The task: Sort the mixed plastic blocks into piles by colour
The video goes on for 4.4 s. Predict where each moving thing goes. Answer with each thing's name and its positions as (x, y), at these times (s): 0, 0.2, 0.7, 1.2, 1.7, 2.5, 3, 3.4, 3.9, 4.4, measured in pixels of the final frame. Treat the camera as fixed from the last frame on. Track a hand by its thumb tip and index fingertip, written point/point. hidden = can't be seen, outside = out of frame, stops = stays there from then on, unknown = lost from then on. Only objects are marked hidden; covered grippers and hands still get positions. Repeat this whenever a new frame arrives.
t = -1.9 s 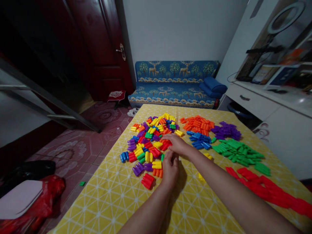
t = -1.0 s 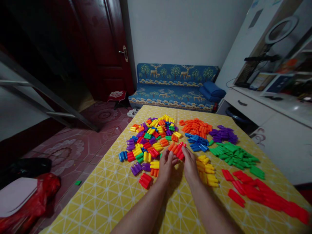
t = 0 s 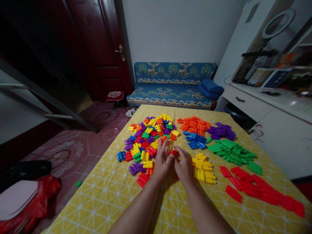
yellow plastic block: (155, 146) (155, 146) (155, 146) (156, 145) (156, 145) (178, 156) (183, 156) (188, 157) hidden hidden
yellow plastic block: (145, 156) (145, 156) hidden hidden hidden (141, 147) (147, 146) (170, 156) (185, 152) (189, 152)
left hand: (172, 154)/(168, 142) (164, 155)/(171, 151) (150, 153)/(157, 149) (150, 146)/(149, 142) (151, 145)/(149, 140) (145, 149)/(144, 141) (148, 146)/(150, 142) (167, 152)/(167, 150) (146, 146)/(147, 145) (147, 163)/(151, 152)
right hand: (174, 155)/(174, 148) (173, 155)/(171, 148) (173, 147)/(171, 143) (157, 152)/(153, 144) (158, 145)/(157, 145) (176, 153)/(174, 150) (173, 155)/(170, 152) (170, 157)/(168, 148) (186, 153)/(184, 147) (165, 163)/(162, 155)

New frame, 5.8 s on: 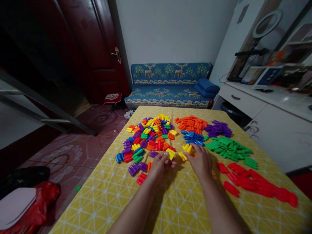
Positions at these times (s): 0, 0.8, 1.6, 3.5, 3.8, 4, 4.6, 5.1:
bunch of red blocks: (166, 148) (166, 148) (164, 147) (159, 153) (166, 151) (170, 150) (168, 155) (180, 157)
yellow plastic block: (171, 154) (164, 150) (183, 152) hidden hidden hidden hidden hidden
left hand: (170, 152)/(171, 155) (165, 149)/(165, 155) (159, 150)/(158, 141) (157, 145)/(156, 143) (160, 147)/(157, 141) (166, 150)/(162, 141) (164, 150)/(167, 143) (172, 158)/(175, 149)
right hand: (185, 150)/(190, 144) (175, 154)/(178, 157) (179, 152)/(180, 148) (167, 164)/(161, 150) unknown

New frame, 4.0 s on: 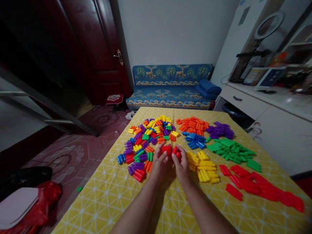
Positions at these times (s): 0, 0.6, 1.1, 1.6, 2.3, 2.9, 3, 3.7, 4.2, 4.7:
bunch of red blocks: (171, 152) (169, 157) (181, 160) (205, 167) (239, 178) stops
orange plastic block: hidden hidden (166, 150) (166, 150) (165, 153) (170, 156) (172, 158) (193, 134) hidden hidden
left hand: (168, 152)/(164, 143) (165, 152)/(168, 145) (173, 160)/(176, 151) (171, 156)/(175, 154) (168, 157)/(169, 148) (167, 153)/(170, 155) (169, 155)/(172, 156) (169, 152)/(172, 155) (168, 153)/(171, 159) (149, 148)/(150, 147)
right hand: (174, 154)/(176, 147) (168, 160)/(166, 148) (178, 159)/(177, 153) (225, 171)/(226, 163) (200, 164)/(195, 160) (174, 163)/(175, 156) (173, 163)/(174, 156) (191, 134)/(194, 132) (171, 155)/(172, 150) (161, 172)/(159, 156)

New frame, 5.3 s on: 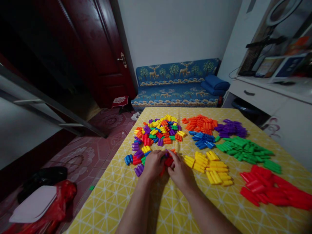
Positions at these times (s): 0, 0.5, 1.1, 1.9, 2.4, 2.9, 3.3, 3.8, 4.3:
green plastic block: (161, 160) (163, 161) (171, 155) hidden hidden hidden hidden hidden hidden
red plastic block: (169, 161) (170, 159) (172, 155) (174, 151) (175, 151) (177, 155) (182, 159) (243, 174) hidden
left hand: (164, 158)/(169, 152) (160, 164)/(165, 155) (167, 157)/(168, 153) (180, 162)/(184, 160) (176, 158)/(176, 148) (174, 156)/(176, 153) (173, 155)/(175, 152) (174, 156)/(178, 155) (175, 157)/(179, 155)

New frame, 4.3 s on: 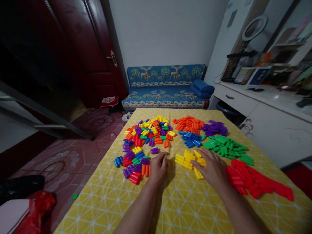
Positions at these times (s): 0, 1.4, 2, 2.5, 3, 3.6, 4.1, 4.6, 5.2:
purple plastic block: (155, 151) (160, 155) (159, 151) (159, 150) (159, 151) (162, 153) (190, 138) (212, 128) hidden
left hand: (166, 156)/(170, 155) (161, 156)/(161, 152) (161, 155)/(162, 152) (161, 155)/(162, 153) (160, 155)/(162, 153) (159, 154)/(162, 149) (161, 154)/(162, 150) (161, 155)/(164, 151) (156, 153)/(159, 150)
right hand: (195, 161)/(197, 152) (168, 164)/(165, 155) (196, 128)/(192, 131) (191, 125)/(187, 126) (183, 127)/(182, 130) (164, 156)/(163, 151) (193, 138)/(194, 136) (209, 129)/(212, 125) (164, 162)/(162, 156)

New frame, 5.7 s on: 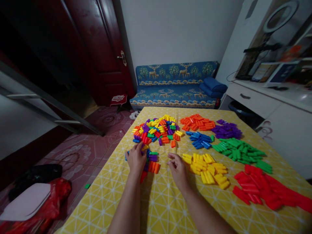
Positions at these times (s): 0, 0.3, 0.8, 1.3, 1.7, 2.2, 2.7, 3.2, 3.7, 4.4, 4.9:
purple plastic block: (143, 148) (159, 149) (171, 156) (177, 154) (225, 133) hidden hidden hidden hidden hidden hidden
blue plastic block: hidden hidden (147, 153) (147, 153) (147, 153) (147, 153) (147, 153) (162, 145) (168, 151) (167, 149) (172, 156)
green plastic block: hidden hidden hidden hidden hidden hidden (155, 153) (159, 150) (163, 147) (159, 146) (164, 150)
clump of purple, red and orange blocks: hidden hidden (140, 169) (140, 169) (140, 169) (140, 169) (147, 168) (166, 157) (167, 160) (166, 160) (166, 165)
left hand: (145, 150)/(142, 143) (158, 150)/(159, 146) (166, 154)/(168, 150) (166, 154)/(168, 153) (168, 156)/(169, 157) (164, 153)/(166, 152) (144, 180)/(143, 155) (164, 162)/(166, 148) (162, 160)/(168, 156) (160, 147)/(160, 152) (164, 151)/(165, 152)
right hand: (170, 161)/(168, 155) (170, 160)/(170, 153) (171, 158)/(172, 153) (180, 155)/(182, 150) (218, 133)/(227, 130) (171, 163)/(170, 155) (170, 164)/(166, 159) (170, 163)/(169, 150) (173, 163)/(171, 149) (169, 162)/(167, 159) (173, 158)/(173, 153)

